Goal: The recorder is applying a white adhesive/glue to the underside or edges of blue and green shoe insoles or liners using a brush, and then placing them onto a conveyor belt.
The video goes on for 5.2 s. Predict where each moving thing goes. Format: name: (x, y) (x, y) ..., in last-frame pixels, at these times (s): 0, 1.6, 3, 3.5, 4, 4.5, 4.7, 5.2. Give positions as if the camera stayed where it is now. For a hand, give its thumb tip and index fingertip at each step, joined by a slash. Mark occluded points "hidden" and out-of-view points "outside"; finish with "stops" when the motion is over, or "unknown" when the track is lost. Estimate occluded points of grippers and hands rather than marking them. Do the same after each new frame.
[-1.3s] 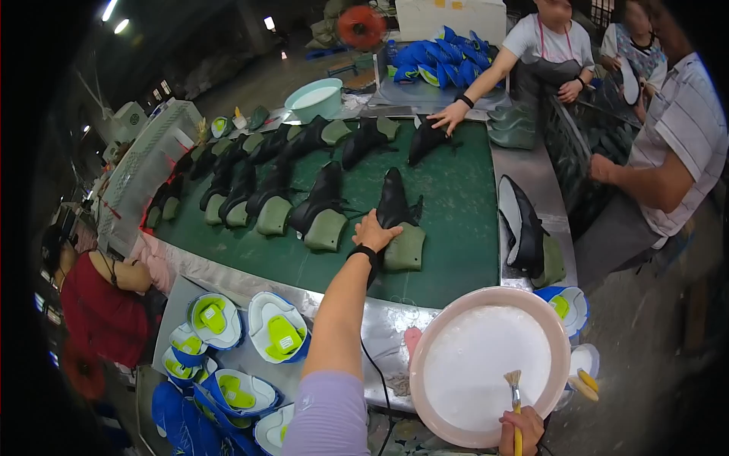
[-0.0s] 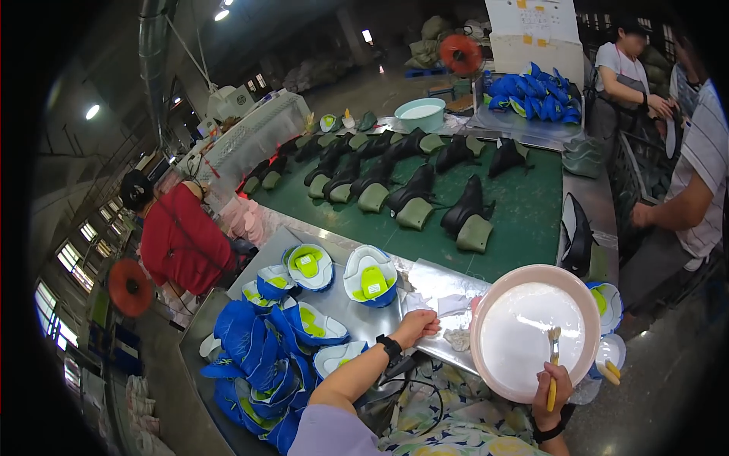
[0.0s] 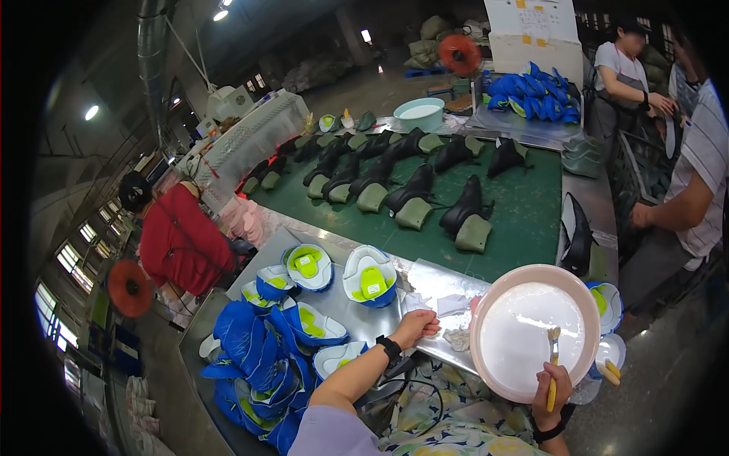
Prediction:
black shoe on green last: (579, 239) (579, 239) (579, 239) (492, 217) (506, 219) (536, 222) stops

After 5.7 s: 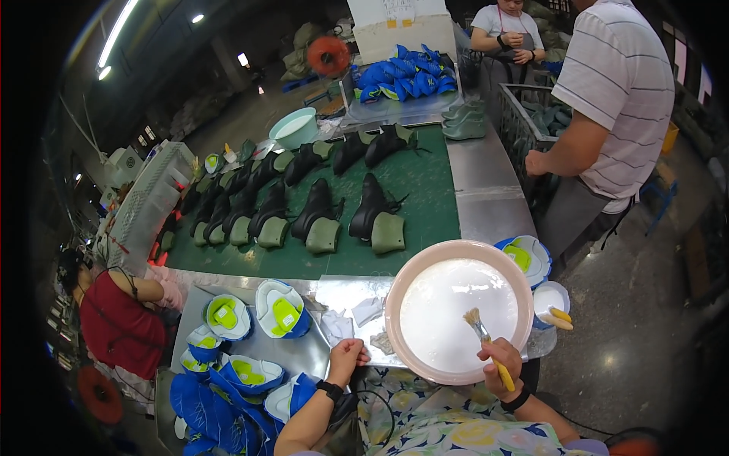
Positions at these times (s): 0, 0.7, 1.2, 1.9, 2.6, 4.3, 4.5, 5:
yellow-handled brush: (487, 343) (480, 351) (479, 349) (482, 347) (487, 345) (462, 329) (468, 328) (482, 313)
left hand: (361, 342)/(362, 345) (359, 342)/(361, 343) (358, 341)/(359, 343) (364, 343)/(362, 345) (349, 318)/(354, 320) (464, 376)/(453, 393) (465, 381)/(460, 393) (466, 386)/(464, 391)
right hand: (485, 367)/(485, 347) (471, 361)/(479, 348) (471, 357)/(478, 345) (474, 352)/(480, 342) (484, 347)/(485, 339) (489, 337)/(472, 312) (497, 335)/(479, 310) (505, 314)/(490, 295)

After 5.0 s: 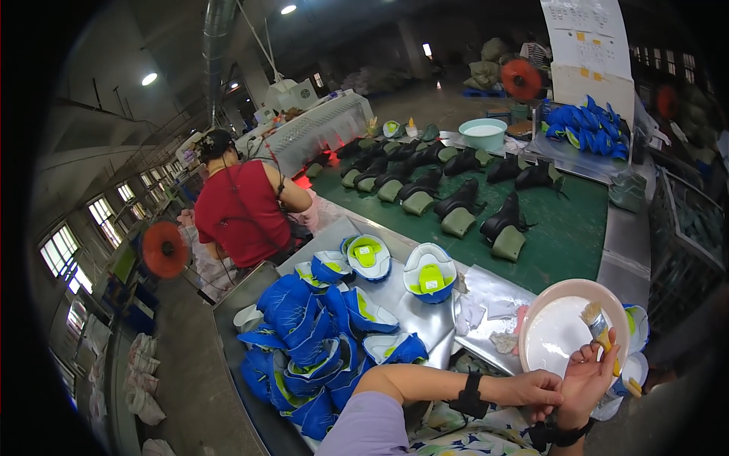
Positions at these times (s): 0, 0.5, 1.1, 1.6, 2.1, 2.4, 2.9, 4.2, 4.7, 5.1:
yellow-handled brush: (604, 339) (586, 331) (594, 342) (592, 341) (597, 348) (615, 353) (612, 359) (605, 367) (589, 362) (588, 366)
left hand: (562, 396)/(554, 402) (552, 396)/(549, 398) (544, 393)/(543, 398) (547, 395)/(545, 400) (546, 368)/(539, 381) (555, 366)/(547, 381) (485, 296)/(478, 301) (427, 294)/(421, 302) (423, 284)/(421, 286) (421, 269)/(417, 265)
right hand: (618, 346)/(614, 327) (603, 338)/(594, 323) (607, 348)/(597, 332) (604, 347)/(596, 333) (610, 345)/(600, 337) (626, 348)/(615, 339) (620, 351)/(611, 343) (612, 358)/(602, 352) (605, 358)/(589, 355) (593, 361)/(588, 364)

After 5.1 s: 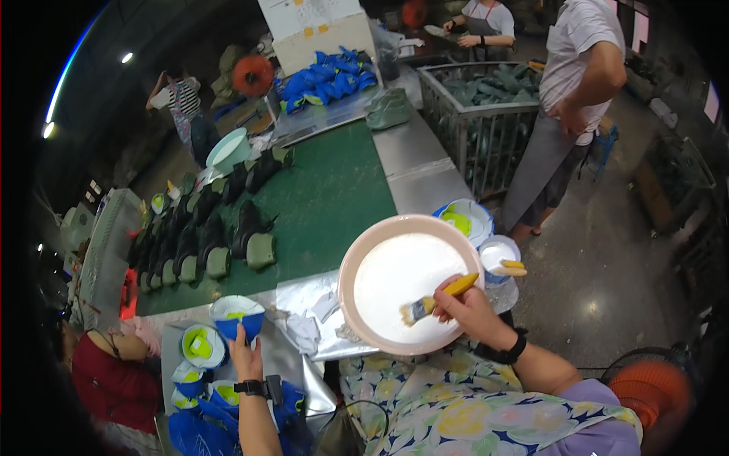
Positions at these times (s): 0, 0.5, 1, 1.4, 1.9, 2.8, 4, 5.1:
yellow-handled brush: (439, 300) (408, 296) (441, 272) (419, 245) (420, 249) (418, 267) (443, 299) (442, 315)
blue and green shoe upper: (237, 319) (252, 301) (275, 293) (347, 310) (368, 289) (370, 294) (287, 253) (275, 245)
left hand: (239, 327)/(236, 324) (265, 326)/(254, 313) (236, 306)/(250, 291) (284, 295)/(303, 296) (302, 294)/(317, 282) (304, 290)/(324, 283) (269, 267)/(279, 262) (221, 359)/(218, 360)
right hand: (439, 294)/(438, 297) (406, 302)/(409, 291) (439, 279)/(442, 271) (420, 250)/(422, 239) (414, 259)/(424, 247) (418, 278)/(422, 265) (446, 303)/(448, 295) (446, 315)/(448, 307)

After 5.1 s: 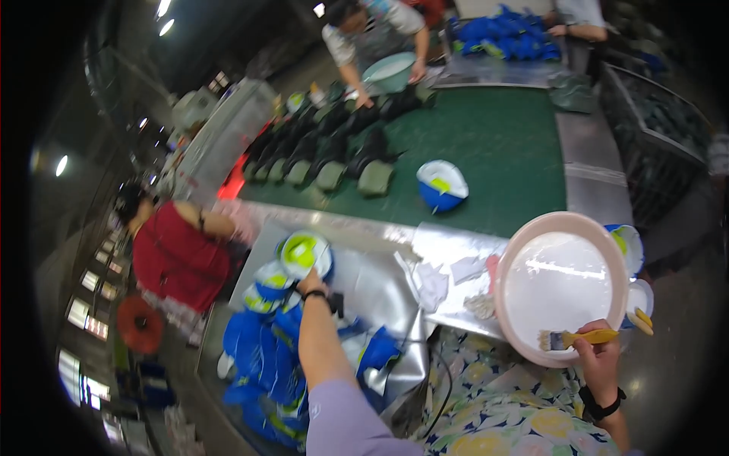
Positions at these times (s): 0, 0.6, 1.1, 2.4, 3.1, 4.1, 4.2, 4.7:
yellow-handled brush: (576, 339) (566, 334) (594, 312) (582, 304) (606, 266) (611, 292) (601, 305) (594, 296)
blue and green shoe upper: (305, 255) (390, 278) (418, 282) (487, 273) (547, 267) (536, 311) (542, 327) (540, 311)
left hand: (313, 273)/(309, 272) (350, 272)/(357, 261) (405, 264)/(402, 251) (445, 239)/(455, 222) (515, 257)/(518, 222) (522, 270)/(536, 269) (526, 283)/(542, 280) (520, 272)/(533, 264)
right hand: (581, 340)/(585, 334) (568, 336)/(573, 328) (593, 315)/(599, 308) (575, 311)/(581, 302) (606, 262)/(609, 263) (606, 301)/(613, 287) (592, 318)/(601, 304) (590, 301)/(593, 293)

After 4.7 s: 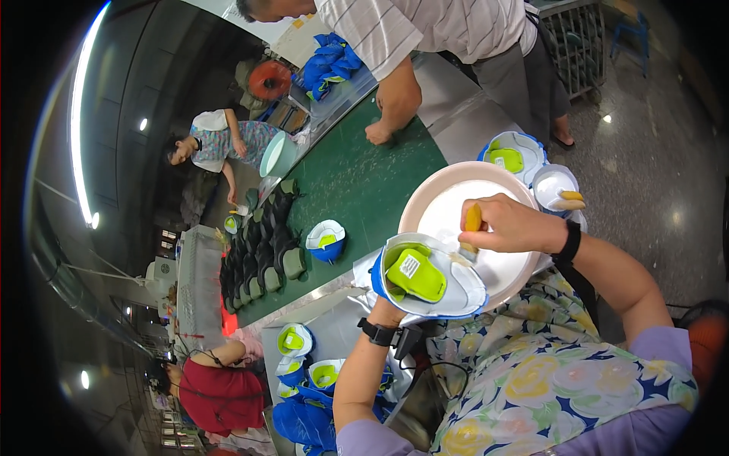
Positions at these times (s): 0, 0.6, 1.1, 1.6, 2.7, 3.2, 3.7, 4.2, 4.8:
yellow-handled brush: (470, 230) (470, 219) (487, 236) (487, 253) (494, 237) (473, 237) (471, 243) (472, 237) (470, 191)
blue and green shoe upper: (427, 276) (374, 247) (353, 232) (337, 237) stops
blue and green shoe upper: (325, 375) (325, 375) (325, 375) (334, 390) (350, 331) (307, 329) (288, 335) (355, 287) (424, 231)
left hand: (403, 256)/(417, 241) (357, 249)/(364, 239) (352, 249)/(343, 245) (335, 368)/(319, 367) (350, 330)/(347, 312) (291, 339)/(289, 334) (280, 339)/(277, 333) (337, 284)/(344, 270) (387, 236)/(387, 218)
right hand: (466, 238)/(471, 228) (465, 221)/(475, 212) (489, 232)/(491, 226) (486, 247)/(489, 240) (492, 235)/(497, 227) (468, 242)/(475, 235) (468, 246)/(475, 238) (469, 247)/(471, 235) (462, 188)/(476, 182)

